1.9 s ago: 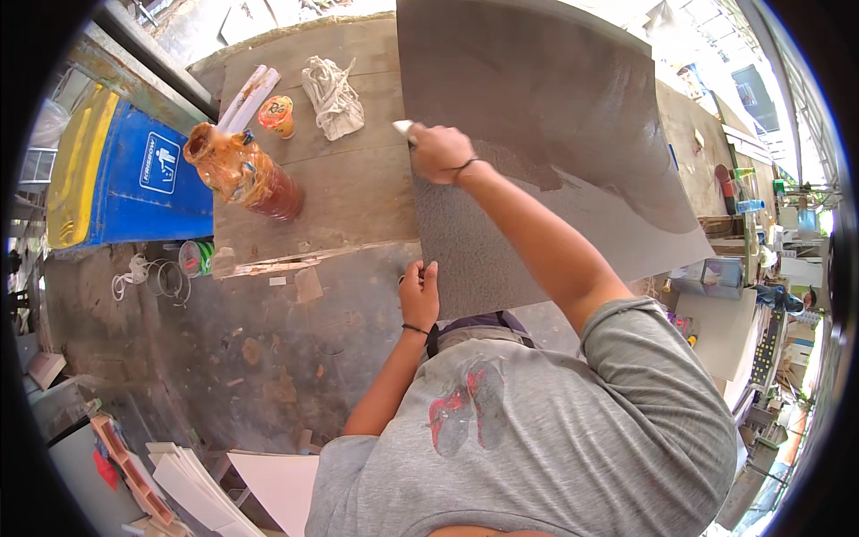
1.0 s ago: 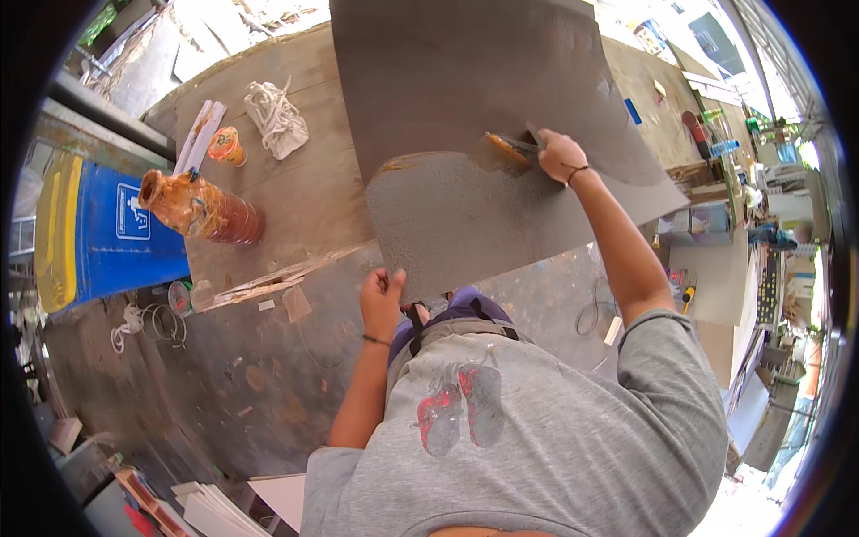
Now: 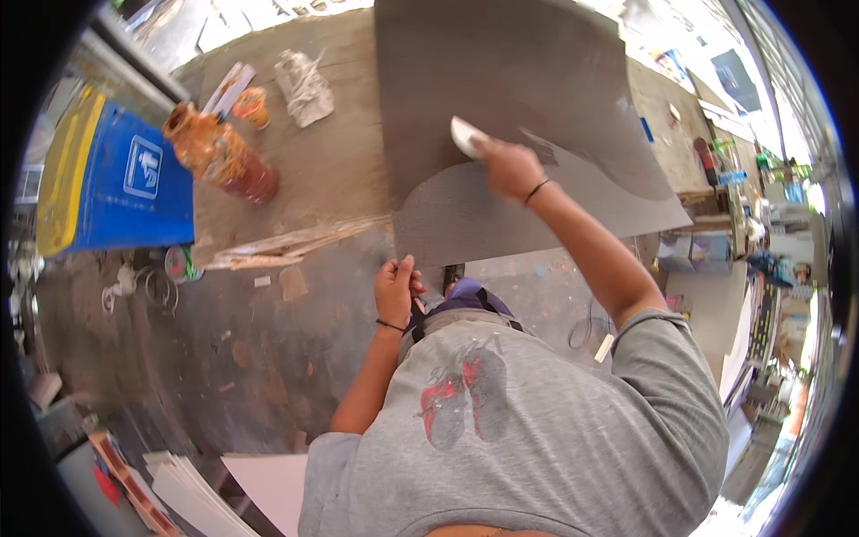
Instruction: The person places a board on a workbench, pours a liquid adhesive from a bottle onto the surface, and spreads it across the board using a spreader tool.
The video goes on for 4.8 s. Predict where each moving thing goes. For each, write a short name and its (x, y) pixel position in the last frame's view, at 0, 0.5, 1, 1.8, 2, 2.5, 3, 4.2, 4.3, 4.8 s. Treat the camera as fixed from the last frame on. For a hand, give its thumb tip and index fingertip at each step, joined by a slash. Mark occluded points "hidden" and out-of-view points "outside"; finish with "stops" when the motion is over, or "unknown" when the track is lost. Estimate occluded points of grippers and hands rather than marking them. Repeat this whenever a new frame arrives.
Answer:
white plastic glue spreader: (468, 138) (470, 156) (513, 144) (535, 144) (542, 141) (564, 155) (559, 152) (547, 120) (526, 129) (436, 141)
large dark brown laminate sheet: (513, 128) (545, 114) (542, 113) (538, 111) (535, 108) (535, 106) (539, 103) (505, 100) (502, 104) (509, 117)
left hand: (406, 260)/(408, 273) (395, 251)/(397, 264) (389, 247)/(392, 261) (378, 238)/(391, 255) (373, 237)/(385, 256) (383, 240)/(394, 257) (389, 234)/(400, 251) (414, 246)/(428, 263) (419, 248)/(433, 266) (425, 246)/(441, 266)
right hand: (477, 170)/(468, 152) (487, 194)/(478, 175) (522, 179)/(515, 155) (549, 180)/(539, 155) (553, 181)/(545, 154) (570, 173)/(571, 151) (568, 163)/(568, 145) (554, 142)/(551, 127) (535, 142)/(533, 130) (452, 161)/(445, 147)

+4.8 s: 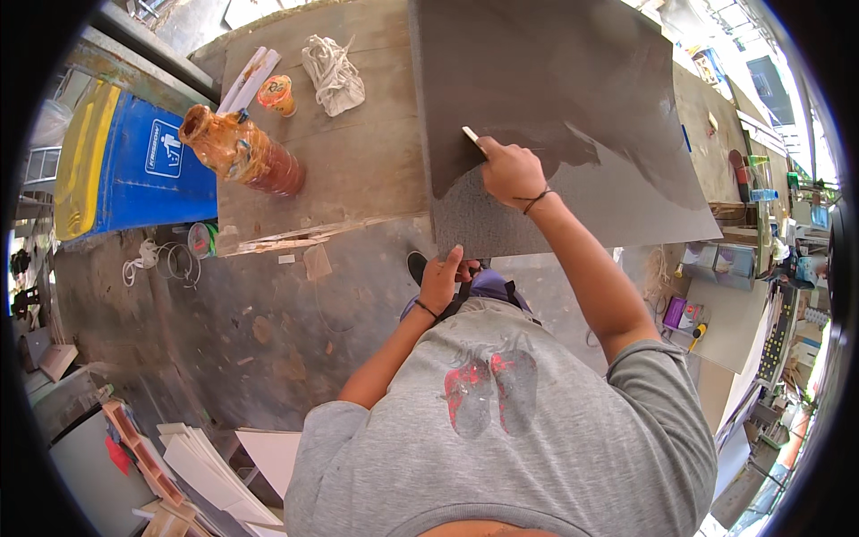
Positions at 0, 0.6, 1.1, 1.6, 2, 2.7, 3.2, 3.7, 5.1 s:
white plastic glue spreader: (475, 140) (421, 200) (411, 266) (526, 196) (672, 206) (643, 137) (534, 156) (537, 139) (574, 131)
large dark brown laminate sheet: (553, 121) (552, 131) (549, 139) (585, 119) (612, 118) (589, 115) (567, 128) (565, 122) (582, 122)
left hand: (456, 247)/(469, 267) (471, 258)/(477, 267) (516, 245)/(519, 265) (491, 228)/(495, 231) (511, 214)/(511, 223) (510, 233)/(511, 243) (538, 240)/(542, 258) (556, 239)/(557, 251) (594, 222)/(589, 228)
right hand: (490, 163)/(484, 147) (446, 223)/(431, 207) (434, 281)/(423, 271) (545, 227)/(529, 195) (673, 224)/(675, 193) (647, 159)/(642, 131) (569, 170)/(557, 156) (554, 152)/(539, 139) (590, 143)/(576, 132)

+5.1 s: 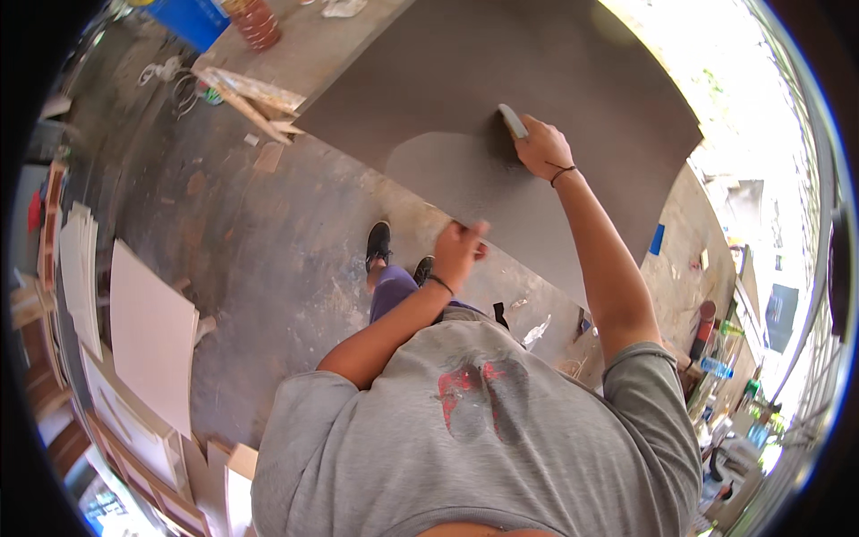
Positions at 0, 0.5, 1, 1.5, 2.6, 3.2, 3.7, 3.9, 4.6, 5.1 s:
white plastic glue spreader: (513, 122) (355, 193) (517, 168) (562, 179) (479, 168) (461, 164) (580, 192) (564, 183) (486, 205) (500, 135)
large dark brown laminate sheet: (523, 114) (515, 120) (571, 142) (581, 141) (515, 140) (520, 141) (525, 142) (523, 149) (514, 140) (511, 137)
left hand: (480, 220)/(475, 230) (481, 242)/(478, 234) (464, 223)/(461, 227) (457, 207)/(453, 213) (512, 255)/(510, 262) (502, 250)/(502, 258) (504, 253)/(504, 264) (526, 265)/(526, 274) (536, 275)/(535, 285) (542, 285)/(541, 297)
right hand: (523, 141)/(517, 128) (392, 217)/(367, 200) (496, 183)/(497, 182) (546, 213)/(550, 192) (499, 200)/(488, 176) (506, 209)/(490, 181) (591, 216)/(586, 193) (575, 211)/(569, 189) (529, 248)/(513, 217) (543, 159)/(508, 138)

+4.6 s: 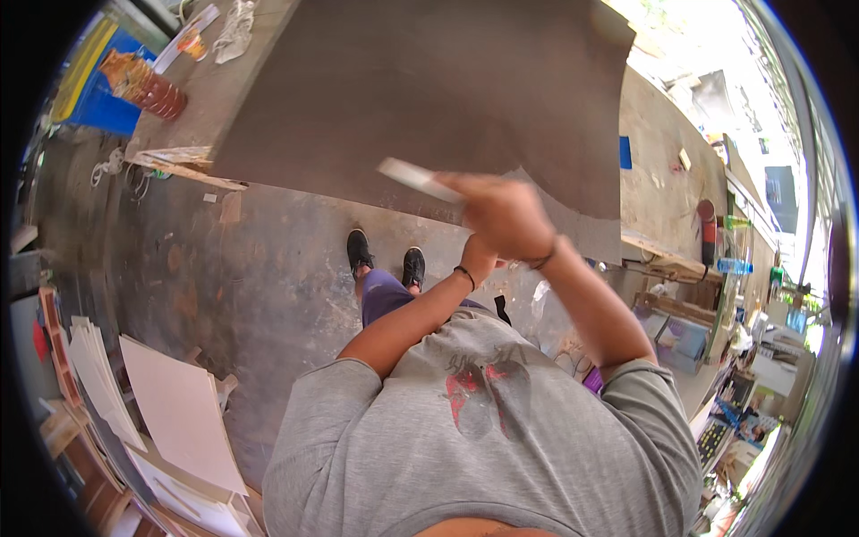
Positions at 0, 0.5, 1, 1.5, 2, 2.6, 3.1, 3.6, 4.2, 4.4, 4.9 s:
white plastic glue spreader: (417, 179) (413, 104) (398, 100) (544, 163) (451, 203) (527, 214) (523, 187) (498, 189) (482, 185) (465, 243) (557, 218)
large dark brown laminate sheet: (443, 105) (442, 103) (434, 123) (490, 130) (502, 131) (512, 118) (500, 121) (491, 109) (481, 110) (495, 103) (500, 117)
left hand: (510, 233)/(514, 244) (520, 241)/(525, 254) (518, 242)/(523, 253) (547, 245)/(543, 249) (546, 238)/(546, 240) (563, 240)/(553, 234) (566, 238)/(562, 242) (570, 238)/(565, 234) (569, 234)/(567, 243) (571, 237)/(567, 241) (576, 242)/(574, 246)
right hand: (479, 208)/(450, 182) (466, 111)/(421, 104) (444, 89)/(406, 98) (571, 181)/(555, 170) (477, 231)/(470, 222) (538, 228)/(532, 210) (539, 213)/(537, 205) (526, 222)/(507, 195) (507, 196)/(495, 186) (501, 247)/(479, 237) (573, 234)/(559, 220)

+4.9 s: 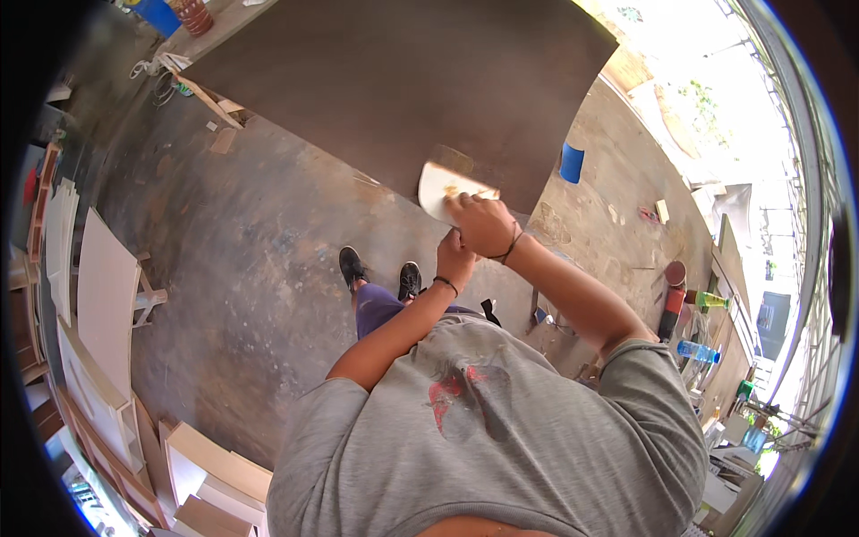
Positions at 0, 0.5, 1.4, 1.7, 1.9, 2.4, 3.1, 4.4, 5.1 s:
white plastic glue spreader: (452, 192) (453, 160) (491, 169) (513, 145) (512, 116) (426, 44) (373, 45) (613, 312) (626, 309)
plastic bottle of amber adhesive: (191, 13) (191, 13) (191, 13) (191, 13) (191, 13) (191, 13) (191, 13) (187, 7) outside
large dark brown laminate sheet: (423, 87) (419, 86) (418, 89) (409, 81) (409, 74) (402, 81) (400, 79) (413, 77) (413, 77)
left hand: (481, 235)/(479, 241) (491, 243)/(487, 255) (493, 244)/(492, 256) (500, 242)/(494, 250) (506, 238)/(501, 245) (280, 133)/(296, 143) (254, 137)/(260, 141) (198, 4)/(178, 6) outside
right hand: (468, 215)/(454, 195) (473, 187)/(463, 172) (517, 181)/(506, 157) (532, 159)/(526, 140) (528, 133)/(521, 113) (445, 51)/(438, 39) (370, 65)/(376, 60) (574, 335)/(601, 333) (603, 327)/(625, 329)

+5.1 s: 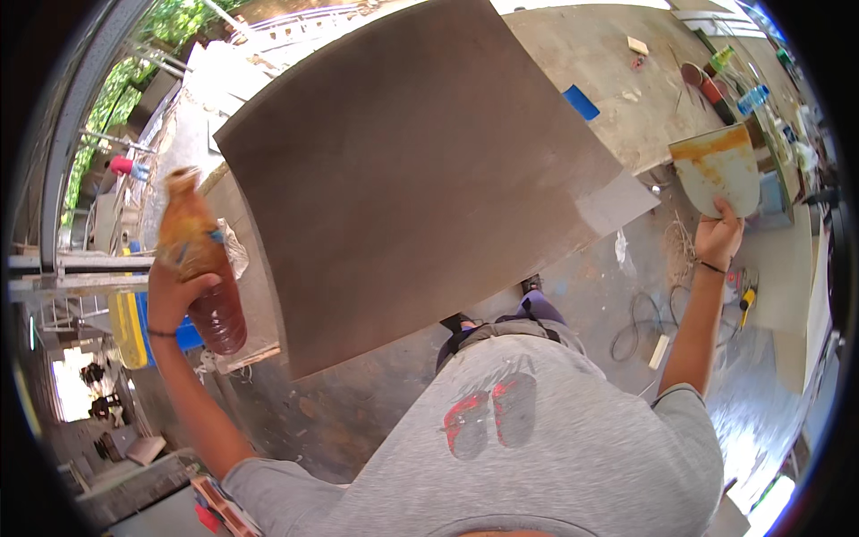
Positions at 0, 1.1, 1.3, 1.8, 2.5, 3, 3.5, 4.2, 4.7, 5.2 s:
white plastic glue spreader: (717, 170) (589, 88) (548, 102) (546, 168) (557, 176) (549, 136) (552, 178) (524, 183) (601, 194) (548, 195)
plastic bottle of amber adhesive: (201, 262) (475, 160) (448, 140) (471, 24) (649, 52) (659, 62) stops
large dark brown laminate sheet: (416, 181) (416, 181) (416, 181) (416, 181) (416, 181) (416, 181) (427, 181) (449, 170) (454, 170) (441, 167)
left hand: (216, 278)/(194, 238) (453, 196)/(423, 128) (435, 175)/(406, 110) (486, 52)/(449, 17) (666, 77)/(633, 51) (690, 95)/(674, 76) (610, 219)/(617, 228) (606, 237)/(611, 244) stops
right hand: (719, 200)/(728, 182) (612, 112)/(600, 88) (574, 123)/(554, 99) (568, 180)/(551, 177) (578, 188)/(559, 183) (576, 131)/(559, 129) (573, 170)/(553, 174) (546, 167)/(529, 179) (618, 177)/(607, 197) (574, 191)/(551, 193)

